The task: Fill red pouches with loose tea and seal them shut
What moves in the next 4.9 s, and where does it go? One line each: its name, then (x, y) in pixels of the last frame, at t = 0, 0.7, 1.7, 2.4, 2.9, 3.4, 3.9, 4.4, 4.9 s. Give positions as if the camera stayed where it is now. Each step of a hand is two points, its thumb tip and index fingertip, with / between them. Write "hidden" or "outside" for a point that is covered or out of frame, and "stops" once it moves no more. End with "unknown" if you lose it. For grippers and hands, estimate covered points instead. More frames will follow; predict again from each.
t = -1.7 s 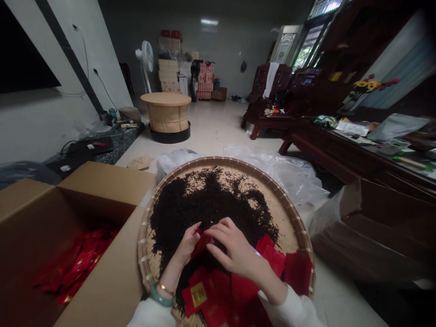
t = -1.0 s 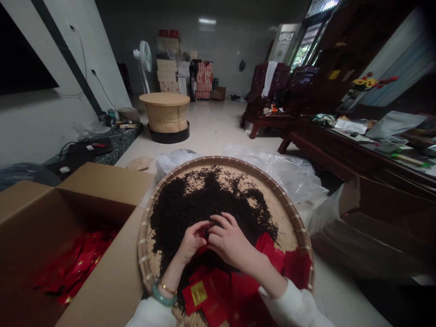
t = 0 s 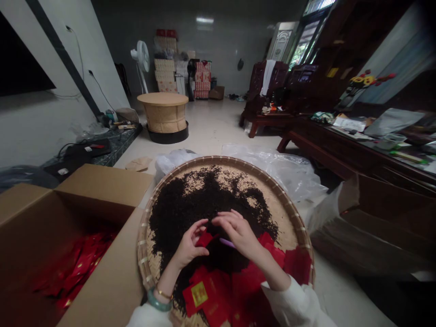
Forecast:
red pouch with gold label: (204, 241) (208, 245) (211, 248) (206, 243) (215, 252) stops
purple corded heat sealer: (230, 244) (230, 244) (230, 244) (232, 239) (226, 232) (223, 226) stops
left hand: (209, 254)/(208, 221) (200, 229)/(214, 234) (213, 229)/(214, 235) (215, 236)/(212, 233) (228, 249)/(224, 242) (212, 229)/(222, 240) stops
right hand: (219, 219)/(210, 220) (212, 230)/(216, 232) (212, 229)/(217, 235) (233, 247)/(230, 227) (219, 241)/(217, 226) (213, 230)/(212, 226) (213, 230)/(211, 226) (214, 225)/(209, 230) (215, 229)/(212, 228)

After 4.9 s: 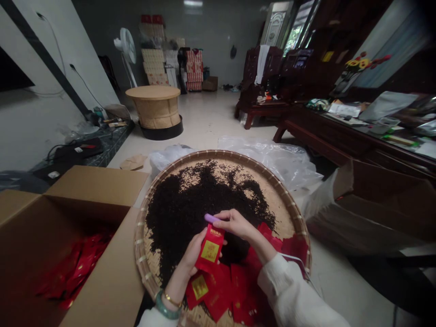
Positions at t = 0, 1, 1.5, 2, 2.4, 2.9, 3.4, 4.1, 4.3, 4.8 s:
red pouch with gold label: (210, 249) (209, 252) (209, 253) (209, 253) (209, 254) (208, 252) (206, 242) (211, 254) (194, 237) (129, 227)
red pouch with gold label: (200, 288) (200, 288) (200, 288) (200, 288) (200, 288) (200, 288) (200, 288) (200, 288) (200, 288) (200, 278)
purple corded heat sealer: (218, 221) (218, 226) (217, 227) (217, 227) (217, 227) (217, 226) (232, 232) (241, 237) stops
left hand: (209, 226)/(219, 235) (213, 221)/(216, 220) (212, 222)/(215, 221) (212, 223)/(215, 221) (212, 223)/(215, 222) (213, 223)/(215, 220) (212, 225)/(212, 227) (219, 238)/(224, 242) (182, 218)/(204, 222) (114, 222)/(132, 203)
right hand: (211, 225)/(208, 223) (211, 230)/(208, 227) (210, 230)/(207, 228) (211, 231)/(208, 229) (211, 232)/(208, 230) (209, 230)/(207, 228) (223, 228)/(223, 215) (208, 222)/(215, 231) (224, 207)/(213, 217) (221, 269)/(215, 270)

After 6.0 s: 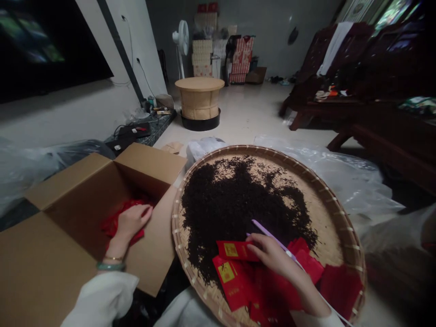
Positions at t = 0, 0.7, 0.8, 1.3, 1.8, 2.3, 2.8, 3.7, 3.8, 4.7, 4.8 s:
red pouch with gold label: (236, 251) (248, 242) (246, 244) (242, 247) (243, 243) (243, 247) (239, 241) (226, 227) (225, 227) (227, 225) (229, 226)
left hand: (149, 209)/(149, 209) (250, 235)/(249, 243) (249, 234)/(248, 243) (242, 234)/(248, 253) (240, 233)/(248, 242) (242, 241)/(251, 236) (243, 242)/(249, 227) (224, 211)/(232, 208) (222, 210)/(230, 206) (223, 208)/(232, 206) (227, 209)/(234, 206)
right hand: (248, 245)/(246, 249) (256, 231)/(249, 219) (255, 232)/(248, 221) (252, 235)/(250, 241) (247, 243)/(243, 237) (239, 253)/(237, 255) (235, 253)/(231, 258) (242, 211)/(244, 187) (232, 221)/(235, 190) (262, 189)/(257, 190) (267, 189)/(259, 189)

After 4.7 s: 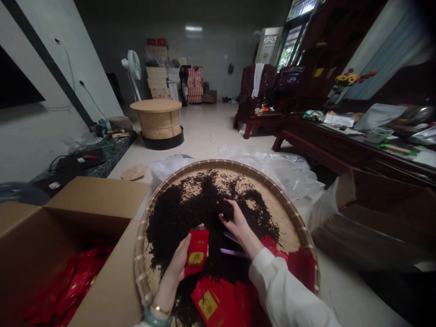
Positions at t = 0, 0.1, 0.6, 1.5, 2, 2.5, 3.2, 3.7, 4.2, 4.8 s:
red pouch with gold label: (197, 252) (199, 251) (204, 238) (204, 232) (204, 231) (205, 233) (201, 240) (200, 239) (203, 235) (197, 233)
handful of dark tea leaves: (225, 211) (227, 210) (224, 214) (218, 221) (217, 223) (215, 227) hidden hidden hidden hidden
left hand: (192, 233)/(203, 226) (196, 232)/(205, 225) (211, 234)/(203, 216) (211, 232)/(195, 213) (211, 231)/(193, 212) (214, 235)/(196, 213) (206, 236)/(196, 210) (202, 239)/(197, 212) (209, 241)/(197, 214) (200, 233)/(196, 221)
right hand: (227, 200)/(223, 202) (231, 200)/(224, 202) (234, 198)/(222, 200) (222, 208)/(213, 209) (217, 223)/(209, 219) (217, 230)/(211, 232) (207, 245)/(207, 234) (204, 238)/(204, 236) (208, 236)/(208, 237) (211, 220)/(207, 215)

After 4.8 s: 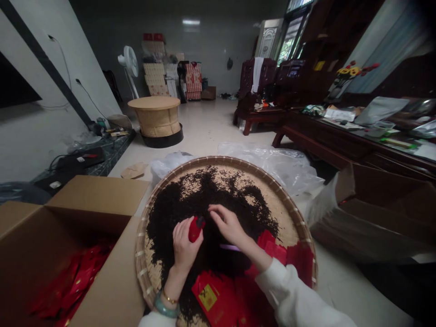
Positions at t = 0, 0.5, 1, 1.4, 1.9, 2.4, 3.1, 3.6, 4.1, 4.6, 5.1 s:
red pouch with gold label: (196, 229) (192, 232) (198, 228) (197, 227) (203, 230) (207, 244) (197, 243) (194, 241) (198, 235) (199, 238) (199, 243)
left hand: (198, 229)/(195, 217) (196, 230)/(191, 216) (203, 227)/(195, 212) (205, 228)/(195, 212) (207, 238)/(204, 228) (206, 235)/(215, 238) (189, 243)/(204, 231) (184, 240)/(198, 228) (192, 229)/(197, 218) (191, 235)/(199, 212) (189, 239)/(202, 224)
right hand: (209, 216)/(206, 212) (209, 220)/(204, 214) (206, 219)/(198, 208) (200, 233)/(200, 228) (209, 221)/(206, 216) (207, 232)/(209, 234) (210, 230)/(206, 209) (214, 227)/(208, 223) (205, 221)/(194, 214) (210, 208)/(202, 204) (205, 245)/(204, 240)

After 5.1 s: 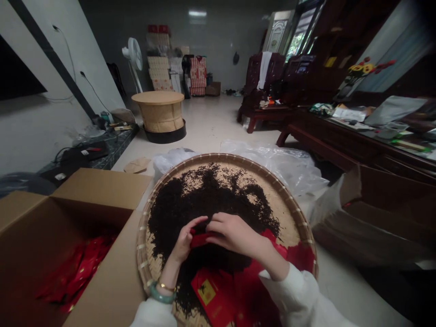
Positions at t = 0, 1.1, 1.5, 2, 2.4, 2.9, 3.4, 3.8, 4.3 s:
red pouch with gold label: (200, 239) (210, 246) (208, 244) (205, 249) (211, 253) (214, 244) (215, 247) (219, 253) (219, 252)
left hand: (190, 234)/(203, 220) (206, 226)/(217, 240) (200, 223)/(218, 241) (193, 285)/(217, 240) (199, 255)/(218, 239) (222, 246)/(219, 238) (207, 230)/(219, 249) (213, 243)/(221, 253) (213, 239)/(221, 257)
right hand: (206, 241)/(205, 236) (211, 227)/(214, 234) (207, 216)/(219, 225) (226, 226)/(226, 230) (216, 241)/(216, 243) (212, 228)/(214, 226) (222, 229)/(222, 234) (226, 237)/(224, 250) (227, 247)/(225, 251)

